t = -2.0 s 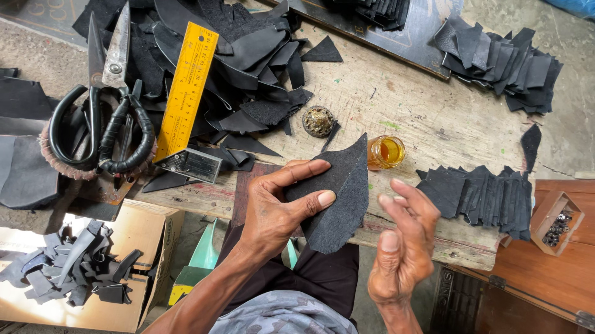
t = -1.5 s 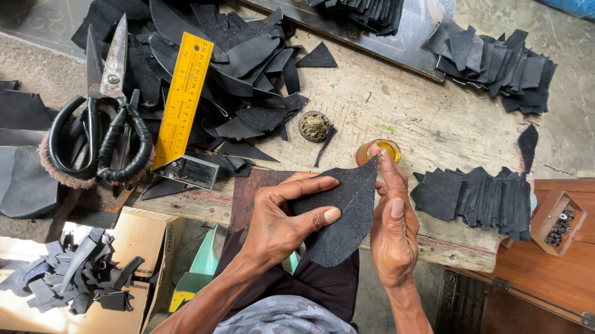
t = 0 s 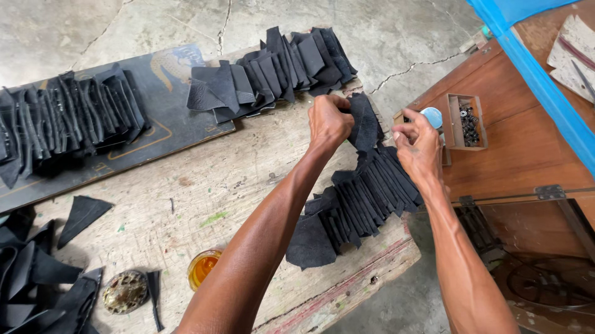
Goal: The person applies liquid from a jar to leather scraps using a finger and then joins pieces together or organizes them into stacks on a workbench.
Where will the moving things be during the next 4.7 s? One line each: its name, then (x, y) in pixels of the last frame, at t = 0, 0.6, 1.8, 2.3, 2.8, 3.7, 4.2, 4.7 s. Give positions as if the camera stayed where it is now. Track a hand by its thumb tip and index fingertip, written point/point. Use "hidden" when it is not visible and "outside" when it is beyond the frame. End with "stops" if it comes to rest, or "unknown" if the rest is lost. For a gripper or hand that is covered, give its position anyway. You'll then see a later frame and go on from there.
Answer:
leaf-shaped black leather piece: (363, 122) (369, 120) (357, 138) stops
triangular black leather piece: (223, 85) (223, 85) (240, 69) (37, 216) outside outside outside outside
left hand: (343, 121)/(349, 103) (360, 122)/(356, 115) (221, 69)/(223, 78) outside/(12, 231) outside outside outside outside
right hand: (398, 136)/(406, 111) (395, 133)/(407, 90) (245, 283)/(212, 283) (236, 285)/(209, 292) (232, 299)/(209, 303) outside outside outside

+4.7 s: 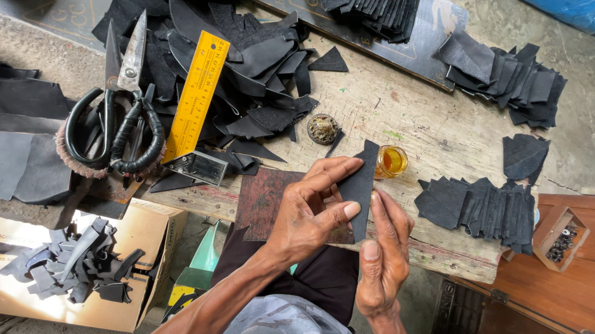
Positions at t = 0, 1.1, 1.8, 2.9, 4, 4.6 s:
triangular black leather piece: (359, 187) (347, 176) (440, 211) (540, 161) stops
angular black leather patch: (467, 56) (467, 56) (467, 56) (467, 56) hidden (336, 175)
left hand: (357, 208)/(358, 162) (352, 198)/(345, 152) (424, 227)/(440, 190) (538, 163)/(536, 151) unknown
right hand: (372, 241)/(375, 198) (381, 262)/(368, 226) (457, 229)/(481, 187) (544, 183)/(582, 156) (450, 180)/(435, 160) (430, 188)/(407, 175)

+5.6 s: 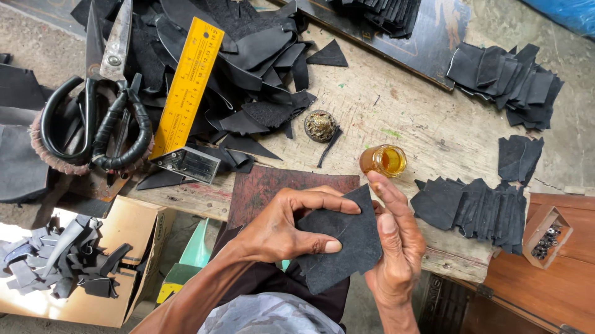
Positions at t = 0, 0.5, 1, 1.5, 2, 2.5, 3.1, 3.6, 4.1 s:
angular black leather patch: (340, 239) (338, 244) (336, 243) (335, 239) (332, 229) (328, 221) (363, 246) (526, 145) (516, 166)
left hand: (337, 256)/(353, 214) (336, 260)/(357, 220) (334, 258)/(354, 217) (334, 254)/(352, 213) (330, 244)/(345, 201) (326, 236)/(339, 192) (358, 258)/(384, 219) (503, 142)/(521, 130) (498, 160)/(509, 152)
right hand: (384, 216)/(377, 190) (385, 223)/(372, 196) (390, 236)/(373, 203) (385, 243)/(374, 202) (373, 248)/(372, 219) (374, 250)/(379, 229) (435, 239)/(399, 196) (570, 203)/outside (538, 193)/(572, 169)

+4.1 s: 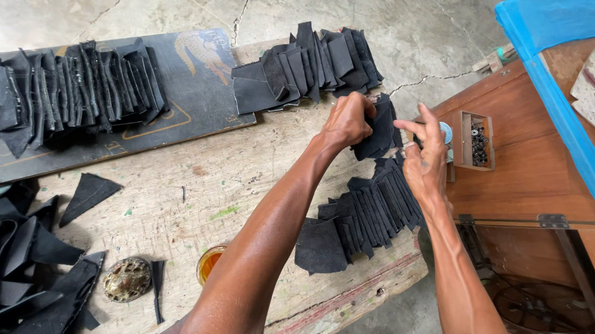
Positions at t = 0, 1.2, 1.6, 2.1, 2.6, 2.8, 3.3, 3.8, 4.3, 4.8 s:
angular black leather patch: (377, 130) (358, 145) stops
narrow black leather strip: (274, 76) (275, 74) (179, 99) (224, 94) (73, 274) outside outside outside outside outside
left hand: (365, 129)/(370, 113) (274, 84)/(275, 83) (180, 77)/(184, 85) (247, 117)/(252, 118) (139, 240)/(137, 221) outside/(109, 309) outside outside outside outside
right hand: (414, 146)/(423, 104) (265, 285)/(235, 276) (263, 290)/(233, 285) (264, 287)/(232, 280) (254, 279)/(228, 279) (247, 292)/(223, 300) outside outside outside outside

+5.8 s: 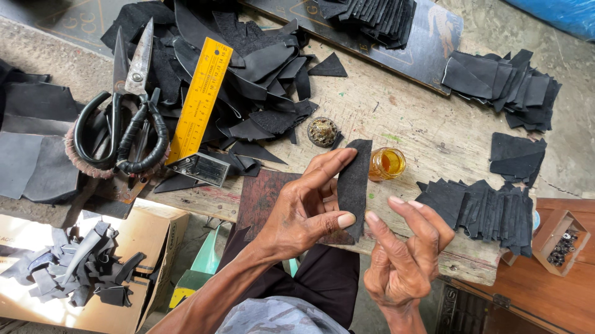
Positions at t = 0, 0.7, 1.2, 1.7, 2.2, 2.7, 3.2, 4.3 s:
narrow black leather strip: (353, 188) (348, 177) (348, 177) (368, 209) (557, 137) (560, 151) (560, 146) (540, 155)
square black leather patch: (470, 76) (470, 76) (470, 76) (470, 76) (470, 76) (470, 76) (470, 76) (489, 44)
left hand: (352, 222)/(352, 152) (351, 210)/(341, 141) (352, 214)/(342, 143) (351, 239)/(363, 167) (461, 176)/(490, 120) (514, 170)/(529, 142) (523, 165)/(525, 150) (464, 33)/(472, 21)
right hand: (382, 232)/(367, 215) (366, 244)/(363, 218) (375, 245)/(363, 228) (375, 211)/(392, 171) (535, 205)/(568, 182) (575, 207)/outside (538, 181)/(575, 152) (426, 191)/(404, 168)

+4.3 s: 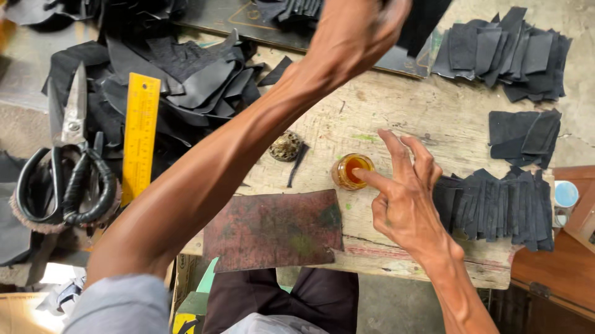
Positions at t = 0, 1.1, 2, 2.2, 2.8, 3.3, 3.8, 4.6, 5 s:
square black leather patch: (423, 20) (271, 209) (277, 212) (272, 210) (266, 207) (265, 204) (257, 201) (257, 199) (271, 207)
left hand: (395, 11)/outside (273, 230)/(273, 192) (285, 232)/(280, 193) (281, 230)/(277, 191) (276, 226)/(270, 188) (276, 224)/(270, 186) (270, 218)/(263, 180) (268, 216)/(261, 179) (275, 226)/(277, 186)
right hand: (387, 200)/(358, 177) (372, 194)/(349, 190) (331, 233)/(337, 194) (322, 246)/(323, 209) (317, 267)/(311, 234) (319, 261)/(325, 214) (305, 269)/(311, 224) (305, 273)/(309, 237) (305, 270)/(307, 216)

